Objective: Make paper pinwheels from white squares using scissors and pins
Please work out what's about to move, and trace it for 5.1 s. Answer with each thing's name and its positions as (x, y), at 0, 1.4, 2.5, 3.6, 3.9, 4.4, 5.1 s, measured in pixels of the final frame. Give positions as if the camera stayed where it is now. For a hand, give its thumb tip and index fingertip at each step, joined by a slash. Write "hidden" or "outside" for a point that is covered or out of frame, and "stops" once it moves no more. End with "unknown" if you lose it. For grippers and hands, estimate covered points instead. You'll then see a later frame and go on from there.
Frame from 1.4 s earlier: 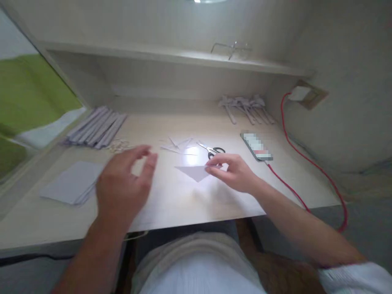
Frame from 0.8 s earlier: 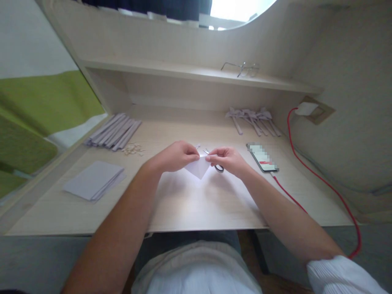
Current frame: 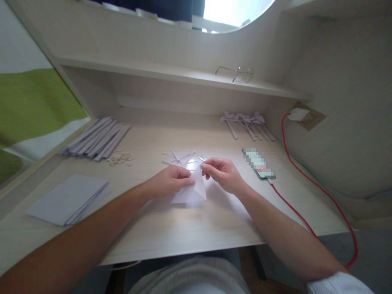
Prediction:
white paper square: (194, 189) (184, 171) (183, 173) (195, 161) (191, 182) (194, 189) (182, 164)
black-handled scissors: (203, 160) (208, 158) (199, 173) (216, 157) (204, 174) (209, 166) (202, 172)
left hand: (198, 183)/(188, 190) (186, 160)/(183, 170) (189, 162)/(184, 171) (191, 180)/(203, 175) (186, 167)/(184, 156) (192, 183)/(187, 191) (178, 165)/(172, 173)
right hand: (201, 166)/(202, 173) (204, 168)/(208, 167) (190, 183)/(199, 182) (202, 170)/(207, 168) (200, 187)/(205, 181) (196, 180)/(201, 178) (196, 185)/(200, 188)

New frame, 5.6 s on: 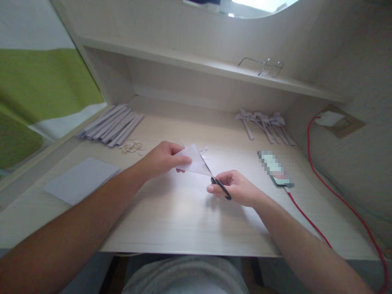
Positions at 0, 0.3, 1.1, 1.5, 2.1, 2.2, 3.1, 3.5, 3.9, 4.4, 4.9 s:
white paper square: (195, 161) (195, 160) (199, 169) (199, 170) (199, 174) (199, 174) (207, 168) (211, 158) (211, 160) (209, 173) (210, 174)
black-handled scissors: (213, 177) (213, 177) (214, 179) (214, 178) (213, 175) (213, 175) (221, 156) stops
left hand: (192, 162)/(186, 169) (193, 160)/(186, 168) (199, 167)/(190, 177) (200, 163)/(191, 176) (202, 169)/(194, 180) (202, 168)/(194, 178) (209, 165)/(204, 172) (203, 168)/(199, 153) (201, 167)/(199, 157) (203, 174)/(203, 167) (207, 171)/(205, 163)
right hand: (206, 191)/(221, 196) (206, 189)/(222, 196) (204, 190)/(217, 194) (204, 189)/(219, 196) (203, 186)/(216, 194) (205, 183)/(217, 192) (217, 172)/(218, 175) (223, 164)/(223, 167) (220, 173)/(219, 163) (223, 174)/(218, 176) (214, 177)/(218, 166)

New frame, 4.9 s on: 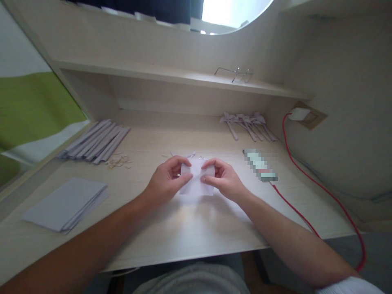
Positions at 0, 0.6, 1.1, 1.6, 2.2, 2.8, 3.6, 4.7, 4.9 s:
white paper square: (197, 178) (195, 182) (190, 172) (186, 167) (184, 163) (175, 152) stops
black-handled scissors: (203, 160) (203, 160) (203, 160) (215, 165) (219, 167) (215, 157) (191, 178) (187, 179) (187, 179)
left hand: (193, 175)/(190, 168) (192, 182)/(192, 186) (189, 173)/(187, 177) (185, 167)/(182, 172) (183, 164)/(180, 169) (174, 153)/(170, 166) (173, 152)/(169, 162) (173, 154)/(170, 165) (173, 154)/(168, 167)
right hand: (200, 180)/(203, 170) (201, 176)/(201, 165) (217, 166)/(217, 164) (219, 171)/(221, 167) (224, 172)/(227, 176) (210, 166)/(218, 172) (194, 195)/(201, 194) (192, 191)/(201, 196) (191, 191)/(202, 195)

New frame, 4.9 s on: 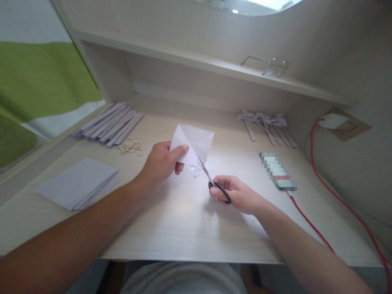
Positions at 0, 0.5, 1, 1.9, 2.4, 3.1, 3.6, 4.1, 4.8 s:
white paper square: (192, 145) (192, 145) (197, 150) (198, 151) (195, 147) (209, 180) (211, 163) (198, 146) (196, 140)
black-handled scissors: (211, 180) (211, 179) (212, 178) (213, 178) (211, 179) (236, 164) (239, 161) (226, 165) (216, 177)
left hand: (190, 148)/(183, 161) (190, 149)/(182, 163) (194, 153)/(185, 166) (195, 153)/(186, 168) (193, 149)/(185, 162) (199, 179)/(200, 181) (206, 171)/(200, 179) (193, 150)/(185, 161) (190, 146)/(182, 159)
right hand: (206, 191)/(215, 196) (206, 190)/(216, 195) (206, 188)/(215, 194) (206, 188)/(218, 193) (206, 190)/(215, 196) (219, 177)/(224, 175) (222, 171)/(229, 178) (216, 173)/(217, 180) (209, 190)/(216, 196)

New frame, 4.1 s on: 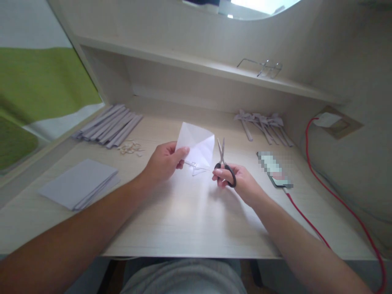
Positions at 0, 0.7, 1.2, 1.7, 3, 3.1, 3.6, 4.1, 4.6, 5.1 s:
black-handled scissors: (223, 163) (214, 176) stops
right hand: (213, 171)/(214, 178) (206, 187)/(213, 194) (206, 188)/(213, 194) (205, 188)/(215, 194) (205, 188)/(216, 192) stops

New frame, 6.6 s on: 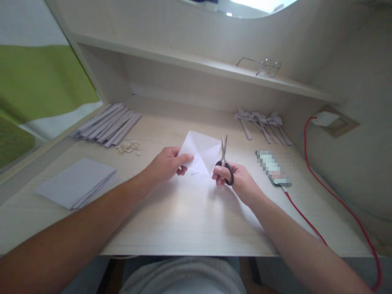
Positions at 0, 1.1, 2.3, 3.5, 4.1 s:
white paper square: (202, 153) (192, 145) (192, 145) (196, 148) (196, 149)
black-handled scissors: (224, 161) (210, 177) (211, 177) (211, 176) (211, 174)
left hand: (196, 157)/(188, 166) (188, 151)/(178, 162) (189, 150)/(179, 161) (192, 154)/(183, 163) (193, 154)/(184, 164)
right hand: (213, 168)/(214, 176) (203, 190)/(213, 197) (204, 189)/(215, 197) (203, 187)/(216, 195) (203, 187)/(217, 193)

